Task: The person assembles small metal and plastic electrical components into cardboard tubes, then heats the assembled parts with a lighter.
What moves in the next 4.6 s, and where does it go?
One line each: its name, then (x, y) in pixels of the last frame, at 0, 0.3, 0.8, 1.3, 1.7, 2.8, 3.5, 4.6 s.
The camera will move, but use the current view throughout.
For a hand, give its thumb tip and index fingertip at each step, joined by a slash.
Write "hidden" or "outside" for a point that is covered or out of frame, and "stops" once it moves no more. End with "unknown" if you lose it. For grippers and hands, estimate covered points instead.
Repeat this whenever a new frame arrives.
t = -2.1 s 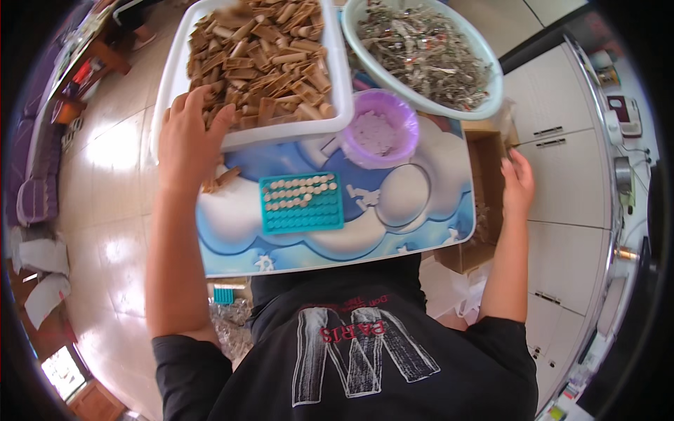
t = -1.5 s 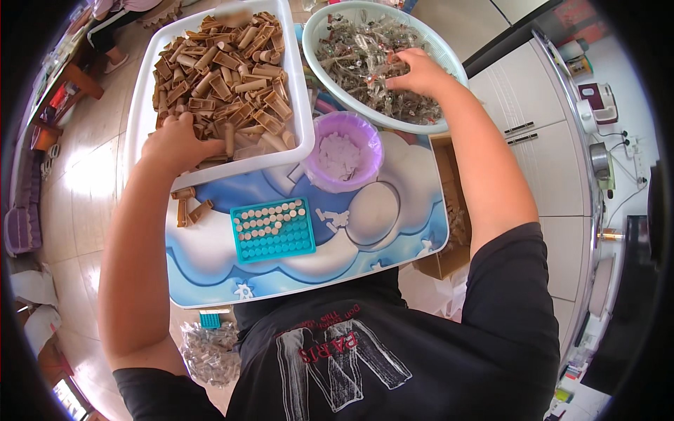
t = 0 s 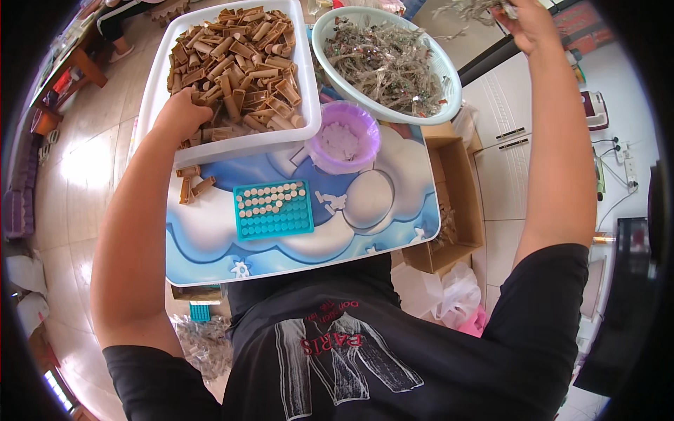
bunch of silver wired components: (482, 11) (498, 21) (542, 44) (424, 165) (414, 160) (399, 172) stops
handful of brown half-tube shells: (200, 105) (196, 103) (173, 89) (139, 172) (178, 212) (191, 205) stops
left hand: (206, 113)/(196, 97) (201, 107)/(190, 95) (185, 83)/(175, 86) (116, 164)/(138, 151) (181, 208)/(178, 200) (121, 227)/(112, 217) (114, 234)/(115, 227) (122, 229)/(124, 227)
right hand: outside outside (576, 30)/(569, 20) (452, 152)/(450, 148) (489, 129)/(485, 120) (450, 199)/(448, 197) (417, 186)/(415, 182) (422, 174)/(419, 174)

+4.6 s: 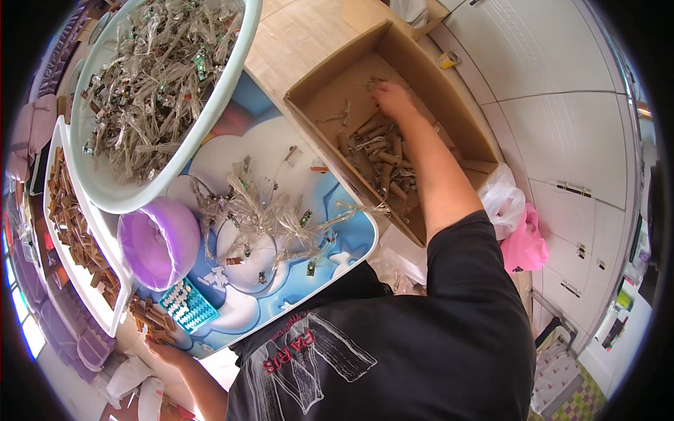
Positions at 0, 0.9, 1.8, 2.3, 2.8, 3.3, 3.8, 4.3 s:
small green circuit board with coiled wire: (374, 85) (430, 75) (257, 282) (246, 291) (222, 282) (217, 298) (228, 299) (236, 304)
left hand: (145, 340)/(148, 331) (146, 336)/(147, 329) (220, 304)/(240, 285) (252, 297)/(232, 269) (245, 305)/(201, 288) (224, 301)/(208, 276) (221, 309)/(210, 271) (223, 305)/(225, 298)
right hand: (374, 91)/(372, 92) (428, 68)/(428, 72) (264, 284)/(260, 274) (262, 311)/(266, 304) (237, 285)/(240, 280) (230, 310)/(206, 316) (240, 307)/(237, 310) (246, 305)/(246, 299)

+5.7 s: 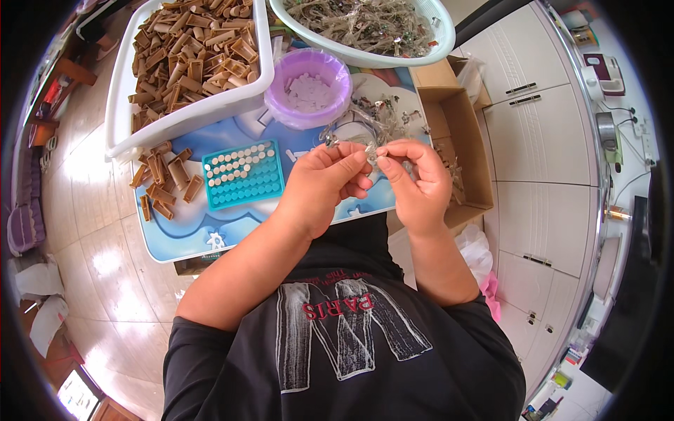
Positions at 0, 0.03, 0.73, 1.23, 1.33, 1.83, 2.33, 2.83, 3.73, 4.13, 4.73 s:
small green circuit board with coiled wire: (370, 153) (369, 153) (363, 159) (352, 153) (354, 151) (354, 148) (351, 151) (352, 151) (363, 161) (350, 149) (357, 155)
left hand: (361, 152)/(364, 155) (360, 151)/(364, 155) (364, 160)/(361, 155) (353, 152)/(351, 146) (352, 151)/(351, 146) (357, 153)/(355, 146) (362, 158)/(350, 144) (359, 154)/(344, 142) (363, 167)/(347, 145) (358, 159)/(343, 142) (364, 159)/(350, 142)
right hand: (380, 159)/(388, 151) (381, 159)/(388, 151) (388, 143)/(388, 139) (379, 147)/(383, 143) (378, 147)/(382, 144) (374, 158)/(382, 140) (373, 166)/(381, 141) (374, 168)/(381, 142) (377, 168)/(386, 151) (372, 170)/(368, 159) (387, 159)/(387, 150)

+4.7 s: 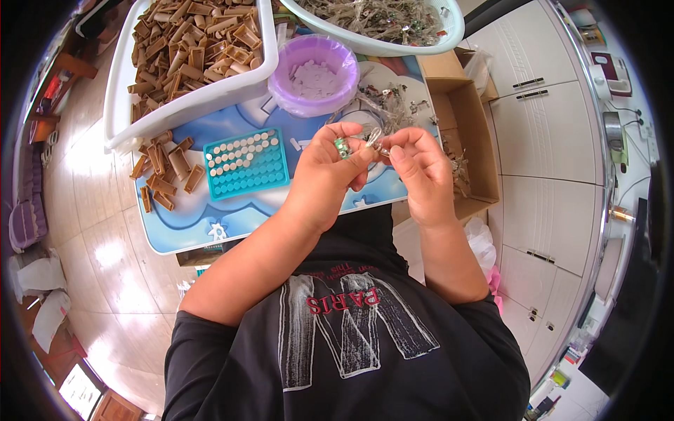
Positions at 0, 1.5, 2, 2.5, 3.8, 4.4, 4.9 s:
small green circuit board with coiled wire: (363, 144) (348, 214) (283, 214) (273, 225) (279, 195) (277, 217) (269, 224)
left hand: (371, 149)/(356, 131) (342, 185)/(346, 178) (282, 220)/(281, 206) (268, 228)/(258, 220) (282, 236)/(278, 212) (196, 180)/(192, 171) (164, 175)/(157, 190)
right hand: (395, 149)/(395, 140) (366, 173)/(360, 178) (295, 215)/(293, 201) (280, 224)/(278, 214) (290, 191)/(289, 187) (284, 207)/(283, 204) (274, 215)/(275, 211)

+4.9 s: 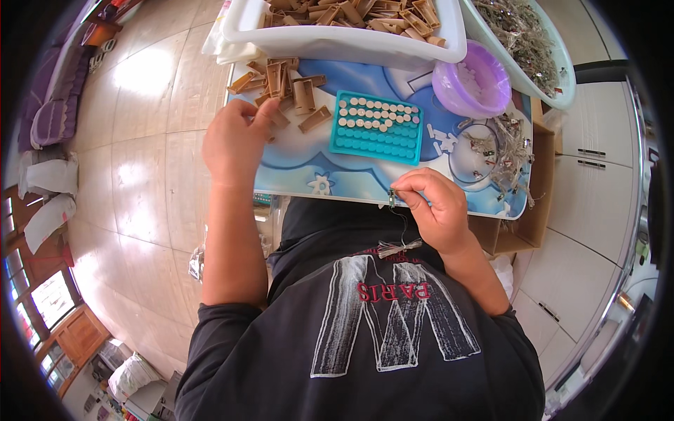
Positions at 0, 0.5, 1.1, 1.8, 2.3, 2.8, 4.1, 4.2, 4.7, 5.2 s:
small green circuit board with coiled wire: (392, 197) (389, 201) (388, 199) (396, 191) (391, 174) (391, 172) (386, 167) (383, 168) (372, 187) (360, 161)
brown half-tube shell: (238, 120) (238, 120) (238, 120) (318, 150) (391, 183) (389, 186) (385, 175) (383, 174) (371, 199) (358, 170)
left hand: (271, 102)/(251, 116) (273, 66)/(262, 72) (263, 140)/(261, 143) (296, 124)/(297, 100) (376, 162)/(393, 149) (386, 172)/(395, 156) (376, 163)/(380, 153) (377, 165)/(380, 154) (364, 183)/(374, 176) (353, 161)/(360, 153)
right hand: (400, 190)/(404, 187) (397, 196)/(401, 191) (397, 196)/(403, 191) (403, 187)/(408, 181) (403, 176)/(410, 170) (409, 179)/(408, 175) (386, 205)/(387, 191) (386, 203)/(387, 191) (393, 156)/(394, 142) (378, 154)/(387, 148)

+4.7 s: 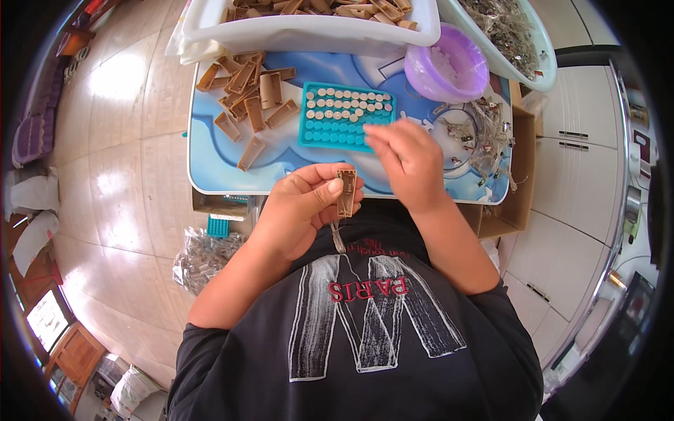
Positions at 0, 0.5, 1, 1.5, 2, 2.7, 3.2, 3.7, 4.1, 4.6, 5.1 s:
small green circuit board with coiled wire: (347, 181) (332, 154) (338, 150) (336, 149) (335, 148) (336, 150) (337, 151) (337, 151) (338, 150) (331, 150) (333, 149)
brown half-tube shell: (345, 194) (332, 164) (337, 161) (335, 159) (333, 158) (334, 161) (335, 164) (335, 164) (337, 164) (329, 162) (330, 160)
silver button battery: hidden hidden hidden (358, 112) (344, 142) (350, 143) (341, 152) (344, 150) (343, 134) hidden hidden
left hand: (338, 177)/(349, 169) (325, 155)/(333, 146) (332, 155)/(338, 143) (328, 151)/(334, 140) (327, 150)/(335, 140) (329, 150)/(335, 140) (334, 159)/(338, 146) (331, 155)/(338, 146) (330, 155)/(339, 144) (323, 151)/(332, 142) (323, 150)/(334, 141)
right hand: (368, 147)/(368, 132) (352, 146)/(360, 139) (350, 156)/(355, 150) (364, 138)/(361, 126) (352, 144)/(359, 137) (356, 146)/(365, 137) (355, 156)/(357, 150) (356, 152)/(356, 141) (353, 156)/(357, 148) (368, 117)/(369, 107) (364, 126)/(369, 121)

